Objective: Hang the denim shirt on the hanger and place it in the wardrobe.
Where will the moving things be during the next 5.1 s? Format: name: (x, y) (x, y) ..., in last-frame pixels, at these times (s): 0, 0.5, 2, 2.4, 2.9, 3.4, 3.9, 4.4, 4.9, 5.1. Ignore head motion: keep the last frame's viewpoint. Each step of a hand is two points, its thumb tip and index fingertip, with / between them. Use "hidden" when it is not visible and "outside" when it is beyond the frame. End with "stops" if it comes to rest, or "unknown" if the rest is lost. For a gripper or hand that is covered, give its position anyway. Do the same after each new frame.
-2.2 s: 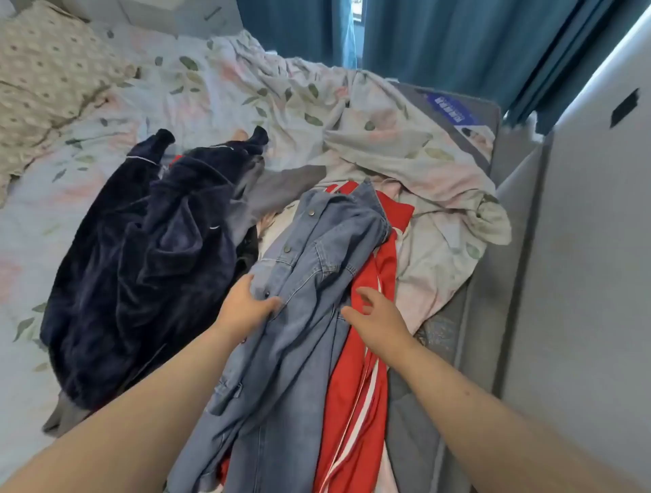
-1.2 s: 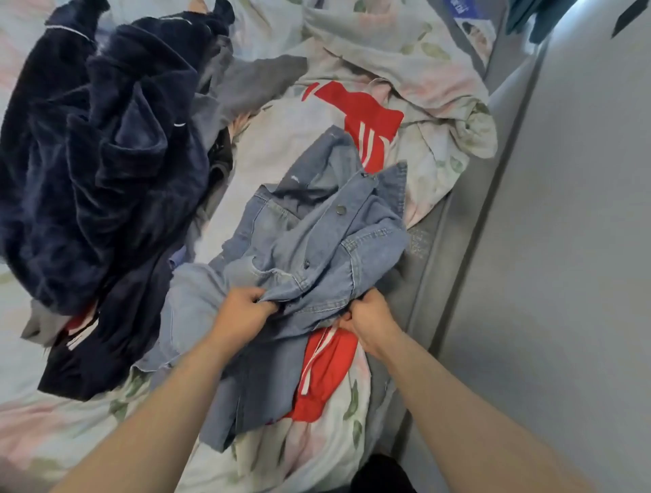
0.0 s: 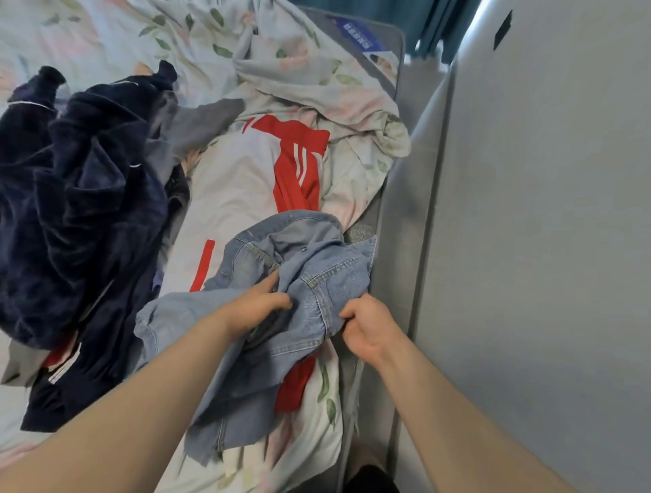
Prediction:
light blue denim shirt: (275, 320) (207, 356) hidden hidden hidden hidden hidden hidden hidden hidden
left hand: (295, 304)/(299, 274) (219, 304)/(194, 266) unknown
right hand: (338, 319)/(327, 285) (263, 275)/(233, 260) unknown

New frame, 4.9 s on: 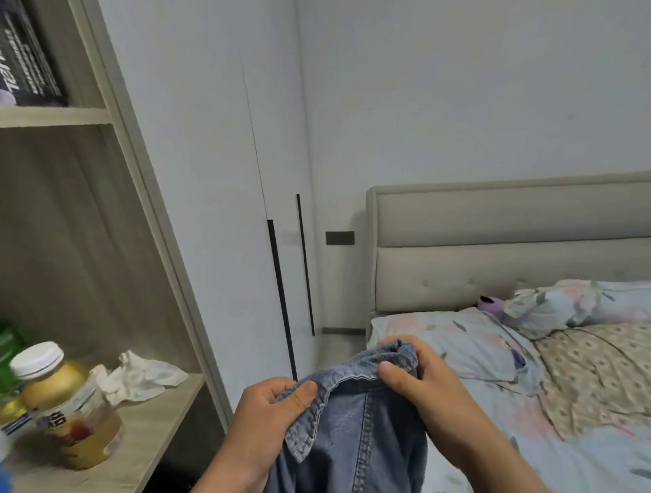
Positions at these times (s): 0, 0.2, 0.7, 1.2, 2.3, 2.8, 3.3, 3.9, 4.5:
light blue denim shirt: (356, 427) (352, 398) (338, 325) (318, 290) (302, 275) (310, 274) (323, 267) (329, 259) (330, 262)
white wardrobe door with black handle: (280, 208) (280, 208) (280, 208) (280, 208) (281, 195) (289, 194) (320, 189) (333, 190) (340, 188)
left hand: (316, 388)/(314, 408) (313, 364)/(306, 387) (308, 286)/(303, 305) (293, 245)/(289, 271) (279, 268)/(276, 280) (288, 265)/(286, 275) (304, 257)/(303, 264) (312, 243)/(311, 252) (310, 246)/(309, 254)
right hand: (377, 365)/(375, 352) (369, 352)/(368, 332) (358, 280)/(357, 270) (333, 247)/(331, 236) (275, 235)/(273, 231) (284, 229)/(298, 231) (329, 222)/(337, 224) (360, 218)/(363, 215) (373, 213)/(374, 210)

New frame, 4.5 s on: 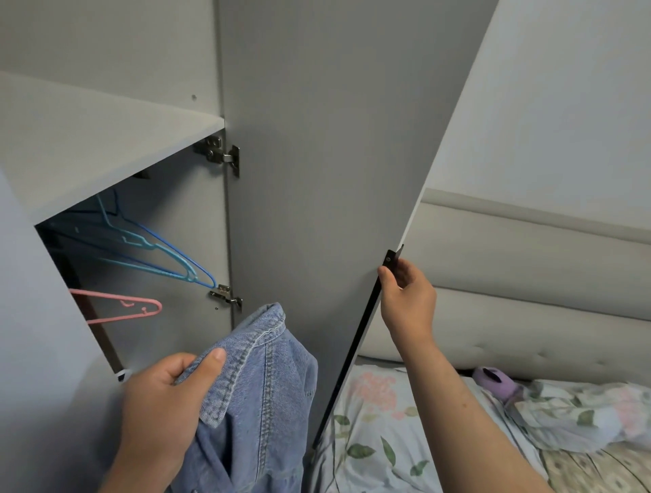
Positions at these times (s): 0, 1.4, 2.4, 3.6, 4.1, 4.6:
light blue denim shirt: (259, 407) (226, 361) (220, 362) (225, 365) (230, 366) (235, 363)
white wardrobe door with black handle: (325, 198) (310, 218) stops
dark blue wire hanger: (158, 247) (158, 247) (149, 243) (150, 234) (162, 224) (166, 212)
left hand: (218, 350)/(209, 375) (193, 331)/(176, 360) (186, 335)/(171, 362) (189, 337)/(179, 363) (193, 337)/(180, 369) (197, 339)/(183, 369)
right hand: (383, 269)/(385, 260) (196, 275)/(196, 265) (191, 280)/(183, 284) (193, 263)/(193, 289) (201, 249)/(206, 276) (210, 243)/(219, 271)

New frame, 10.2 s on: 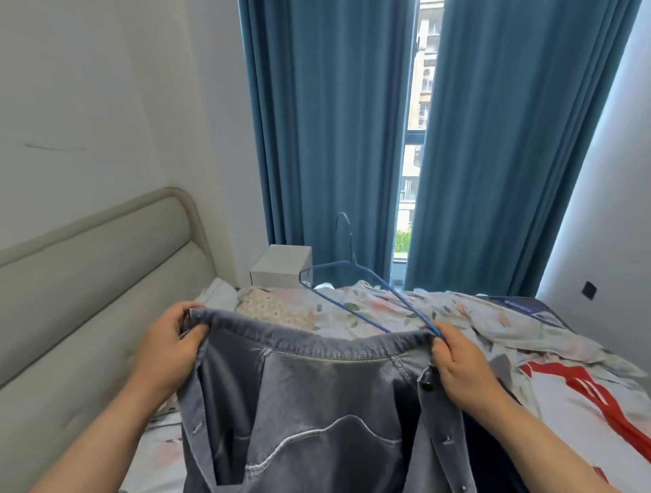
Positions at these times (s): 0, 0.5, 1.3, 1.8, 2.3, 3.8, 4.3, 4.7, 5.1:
light blue denim shirt: (320, 412) (321, 395) (321, 408) (317, 424) (318, 424) (319, 440) (316, 430) (325, 426) (330, 436)
dark blue wire hanger: (361, 290) (358, 319) (343, 350) (349, 361) (347, 361) (363, 345) (342, 383) (327, 388) (327, 388)
left hand: (205, 324)/(210, 313) (256, 341)/(260, 336) (285, 366)/(283, 366) (286, 376)/(281, 380) (286, 377)/(281, 376) (281, 390)/(278, 394) (277, 376)/(275, 379) (309, 380)/(312, 378) (340, 401)/(338, 405)
right hand: (434, 340)/(421, 342) (392, 354)/(384, 355) (378, 377)/(374, 377) (382, 393)/(383, 396) (378, 388)/(384, 397) (403, 357)/(397, 362) (392, 383)/(387, 388) (372, 387)/(367, 392) (377, 406)/(376, 406)

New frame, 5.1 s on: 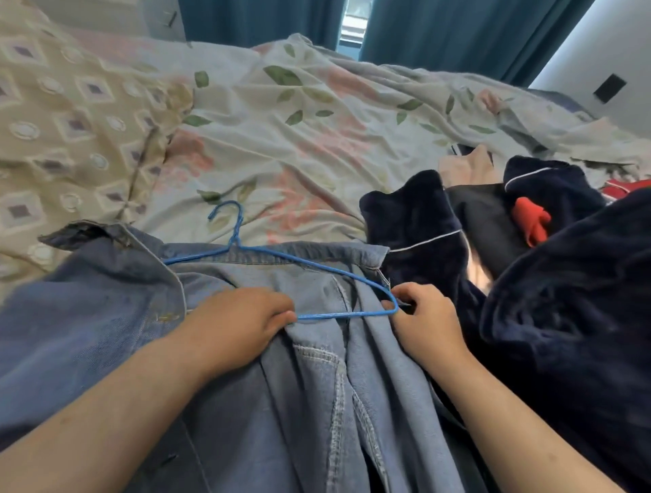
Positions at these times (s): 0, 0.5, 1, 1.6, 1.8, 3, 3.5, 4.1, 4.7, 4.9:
light blue denim shirt: (270, 386) (303, 368) (275, 375) (250, 368) (254, 335) (264, 342) (258, 313) (256, 262) (265, 259) (264, 260)
dark blue wire hanger: (249, 280) (263, 281) (255, 290) (259, 275) (260, 196) (260, 266) (269, 203) (271, 175) (270, 182) (270, 176)
left hand: (294, 308)/(285, 314) (307, 319)/(287, 329) (151, 341)/(169, 330) (160, 301)/(145, 272) (159, 209)/(140, 197) (167, 261)/(163, 248) (208, 189)/(193, 186) (222, 157)/(199, 160) (215, 167)/(195, 168) (216, 165)/(198, 162)
right hand: (387, 300)/(383, 298) (456, 169)/(453, 145) (405, 258)/(391, 260) (364, 266)/(388, 289) (356, 191)/(376, 212) (324, 241)/(311, 247) (322, 194)/(321, 189) (321, 175)/(322, 183) (302, 177)/(313, 182) (311, 163)/(315, 177)

